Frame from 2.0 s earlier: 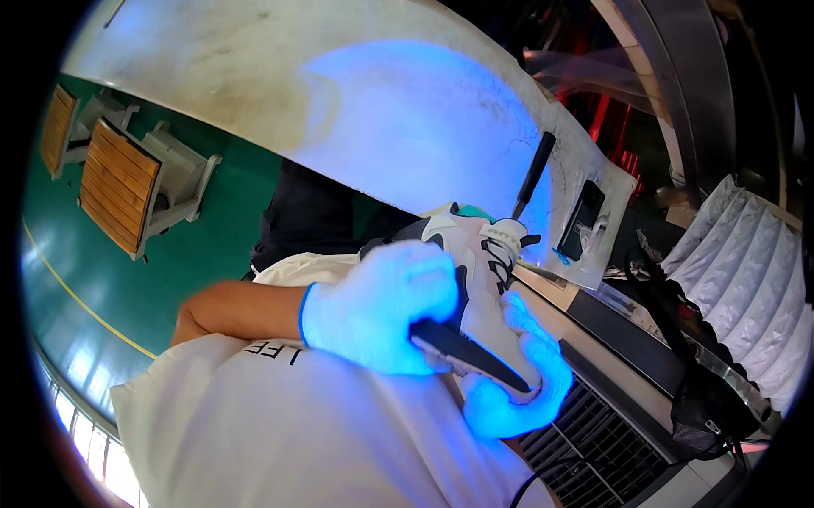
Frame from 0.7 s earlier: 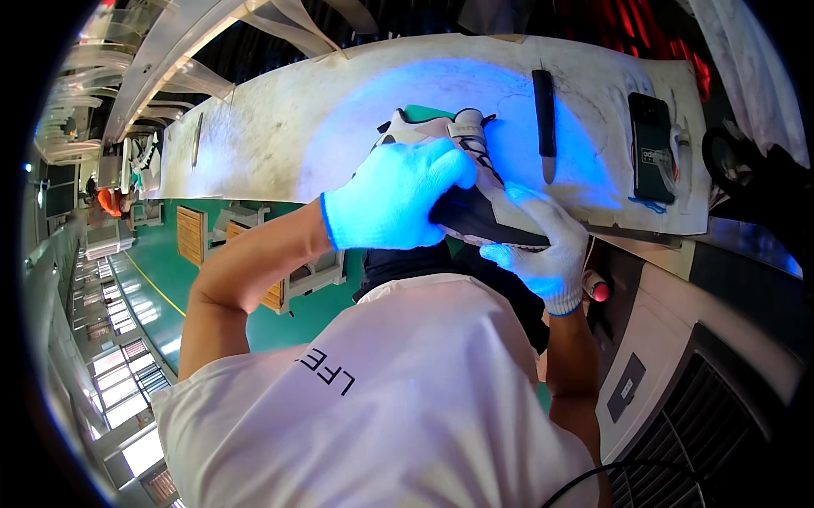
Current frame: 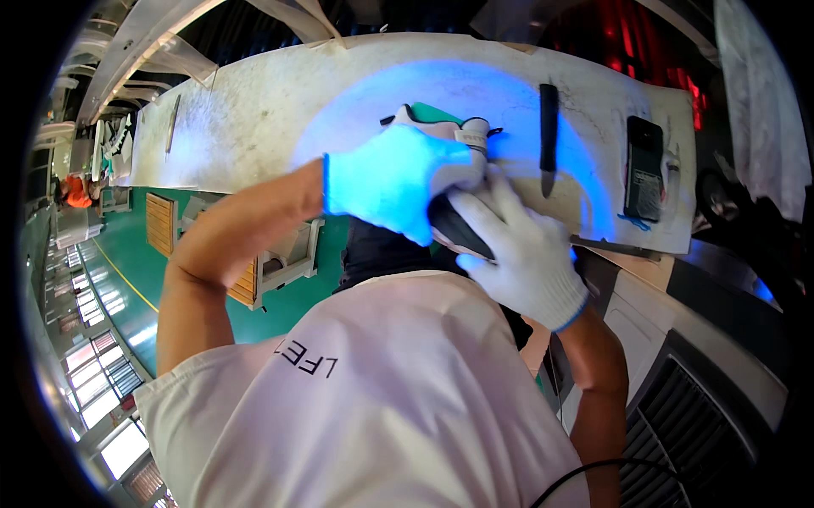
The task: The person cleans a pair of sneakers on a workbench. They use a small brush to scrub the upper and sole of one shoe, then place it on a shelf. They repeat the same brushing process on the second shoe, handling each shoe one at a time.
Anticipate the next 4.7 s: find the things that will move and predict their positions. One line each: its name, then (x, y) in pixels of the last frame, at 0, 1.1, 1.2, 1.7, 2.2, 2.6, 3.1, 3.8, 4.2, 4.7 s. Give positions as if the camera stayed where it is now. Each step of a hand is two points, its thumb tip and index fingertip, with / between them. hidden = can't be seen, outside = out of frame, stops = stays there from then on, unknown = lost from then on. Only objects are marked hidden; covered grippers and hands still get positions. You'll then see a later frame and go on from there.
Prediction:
white and black sneaker with green last: (455, 184) (445, 182) (445, 183) (446, 183) (445, 180) (441, 177) (440, 177) (438, 176) (442, 178) (448, 193)
black-handled scraper tool: (548, 137) (550, 207) (546, 207) (546, 210) (542, 204) (545, 203) (540, 200) (511, 197) (529, 209) (547, 127)
left hand: (440, 223)/(460, 185) (492, 274)/(506, 233) (493, 273)/(505, 234) (495, 272)/(505, 239) (498, 268)/(506, 236) (499, 268)/(509, 235) (500, 265)/(505, 235) (499, 272)/(505, 241) (502, 270)/(508, 241) (440, 250)/(474, 175)
right hand: (471, 263)/(455, 203) (590, 175)/(572, 196) (589, 175)/(570, 199) (580, 183)/(568, 215) (584, 175)/(567, 212) (581, 173)/(568, 200) (583, 169)/(568, 197) (548, 156)/(545, 199) (567, 170)/(559, 210) (535, 132)/(572, 101)

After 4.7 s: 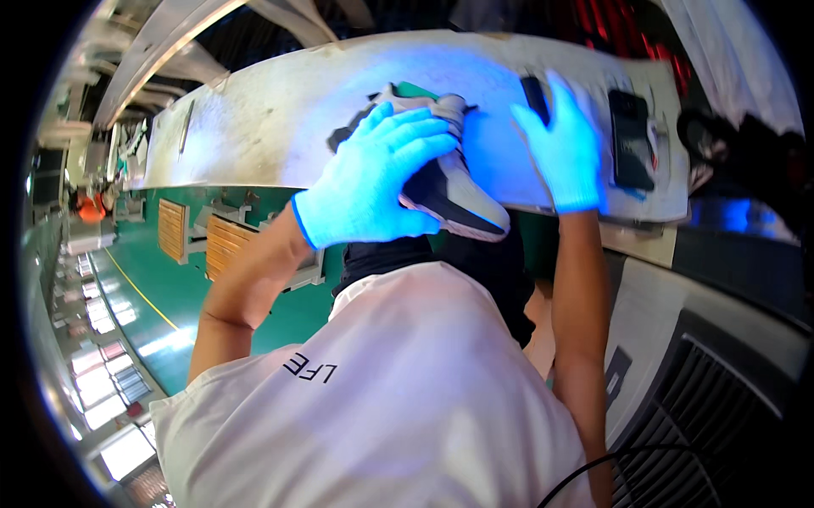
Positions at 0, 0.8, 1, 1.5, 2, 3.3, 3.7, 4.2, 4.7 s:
white and black sneaker with green last: (432, 165) (404, 157) (406, 152) (483, 107) (456, 113) (484, 129) (527, 108) (542, 154) (488, 221)
black-handled scraper tool: (541, 121) (584, 147) stops
left hand: (428, 223)/(454, 145) (352, 156)/(363, 116) (348, 137)/(353, 93) (388, 159)/(394, 83) (402, 150)/(386, 79) (427, 168)/(444, 77) (462, 147)/(462, 96) (487, 188)/(500, 127) (484, 324)/(489, 281)
right hand: (518, 112)/(550, 80) (442, 238)/(485, 145) (450, 186)/(491, 132) (514, 100)/(505, 74) (510, 153)/(519, 11) (479, 213)/(557, 89) (594, 141)/(585, 35) (578, 154)/(594, 90) (577, 274)/(580, 186)

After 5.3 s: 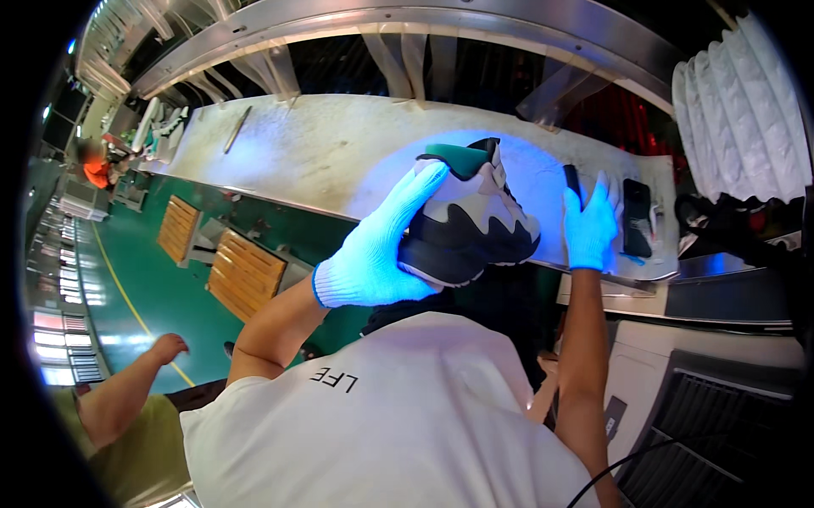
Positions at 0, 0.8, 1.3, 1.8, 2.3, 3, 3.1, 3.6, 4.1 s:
white and black sneaker with green last: (468, 216) (459, 201) (456, 197) (457, 199) (453, 193) (445, 200) (441, 199) (436, 203) (443, 203)
black-handled scraper tool: (574, 197) (519, 170) (501, 175) (516, 187) (519, 192) (517, 197) (513, 195) (502, 200) (492, 188)
left hand: (438, 283)/(437, 169) (427, 270)/(449, 162) (433, 266)/(452, 148) (439, 269)/(459, 173) (435, 258)/(434, 184) (425, 238)/(420, 182) (422, 237)/(416, 183) (426, 240)/(415, 178) (424, 227)/(420, 175)
right hand: (568, 191)/(601, 174) (543, 123)/(532, 123) (554, 123)/(526, 150) (568, 145)/(545, 151) (570, 158)/(545, 156) (559, 161)/(536, 168) (553, 155)/(528, 160) (540, 150)/(519, 164) (488, 130)/(483, 144)

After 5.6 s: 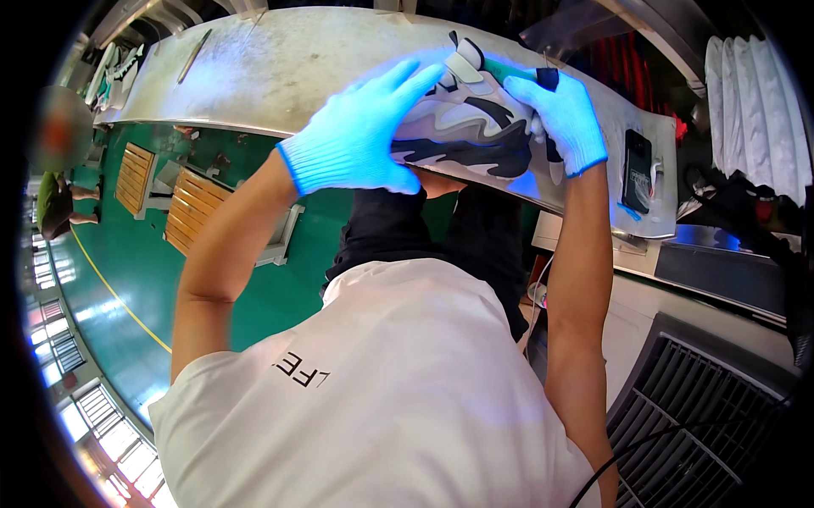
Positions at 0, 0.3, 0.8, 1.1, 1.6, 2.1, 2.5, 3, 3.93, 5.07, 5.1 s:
white and black sneaker with green last: (458, 117) (459, 122) (455, 122) (454, 113) (461, 127) (457, 124) (456, 127) (454, 132) (445, 153) (433, 160) (432, 160)
black-handled scraper tool: (551, 124) (560, 129) (539, 117) (517, 94) (553, 141) (537, 130) (539, 143) (532, 174) (527, 146) stops
left hand: (408, 172)/(448, 66) (455, 165)/(495, 67) (470, 169)/(493, 70) (487, 151)/(498, 68) (470, 177)/(500, 86) (469, 174)/(491, 73) (470, 167)/(449, 62) (452, 173)/(442, 66) (457, 186)/(440, 106) (449, 190)/(427, 178) (442, 190)/(425, 178)
right hand: (510, 82)/(515, 90) (550, 69)/(544, 79) (610, 89)/(569, 98) (567, 42)/(531, 64) (505, 164)/(551, 107) (479, 161)/(534, 93) (485, 168)/(538, 102) (546, 122)/(532, 124) (544, 161)/(529, 157) (488, 126)/(472, 140) (491, 125)/(473, 136)

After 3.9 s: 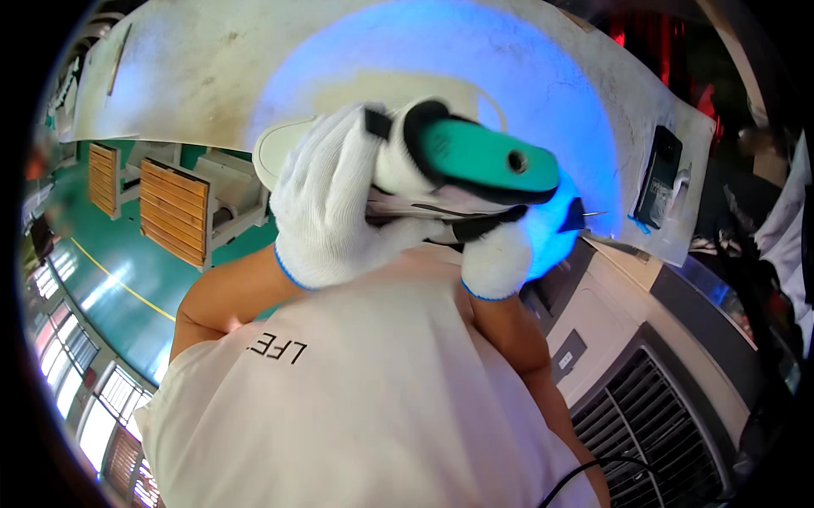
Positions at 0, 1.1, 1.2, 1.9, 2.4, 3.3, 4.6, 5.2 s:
white and black sneaker with green last: (407, 171) (389, 187) (388, 187) (364, 185) (355, 178) (405, 189) (390, 88) (393, 86)
black-handled scraper tool: (521, 220) (504, 191) (504, 191) (448, 150) (553, 92) (553, 103) stops
left hand: (425, 210)/(391, 114) (412, 227)/(378, 228) (403, 227)/(376, 228) (408, 231)/(394, 233) (439, 252)/(424, 191) (332, 217)/(292, 108) (271, 55)/(290, 73) (337, 164)/(328, 35)
right hand: (546, 175)/(526, 168) (470, 124)/(447, 139) (476, 120)/(449, 132) (366, 115)/(378, 134) (526, 44)/(557, 23) (449, 220)/(492, 150) (471, 66)/(484, 16) (473, 56)/(486, 14)

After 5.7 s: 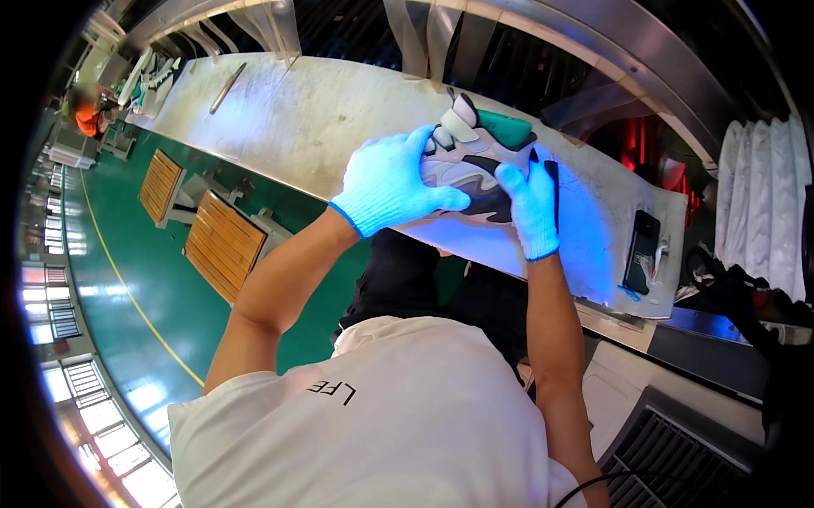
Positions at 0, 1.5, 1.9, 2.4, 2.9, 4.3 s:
white and black sneaker with green last: (468, 168) (476, 149) (473, 150) (460, 184) (620, 89) hidden
left hand: (460, 205)/(433, 138) (442, 178)/(441, 110) (444, 181)/(442, 115) (425, 217)/(437, 152) (412, 184)/(389, 133) (401, 192)/(388, 153)
right hand: (495, 169)/(505, 141) (508, 204)/(514, 203) (500, 206)/(509, 209) (507, 220)/(515, 176) (644, 181)/(646, 146) (641, 143)/(658, 153)

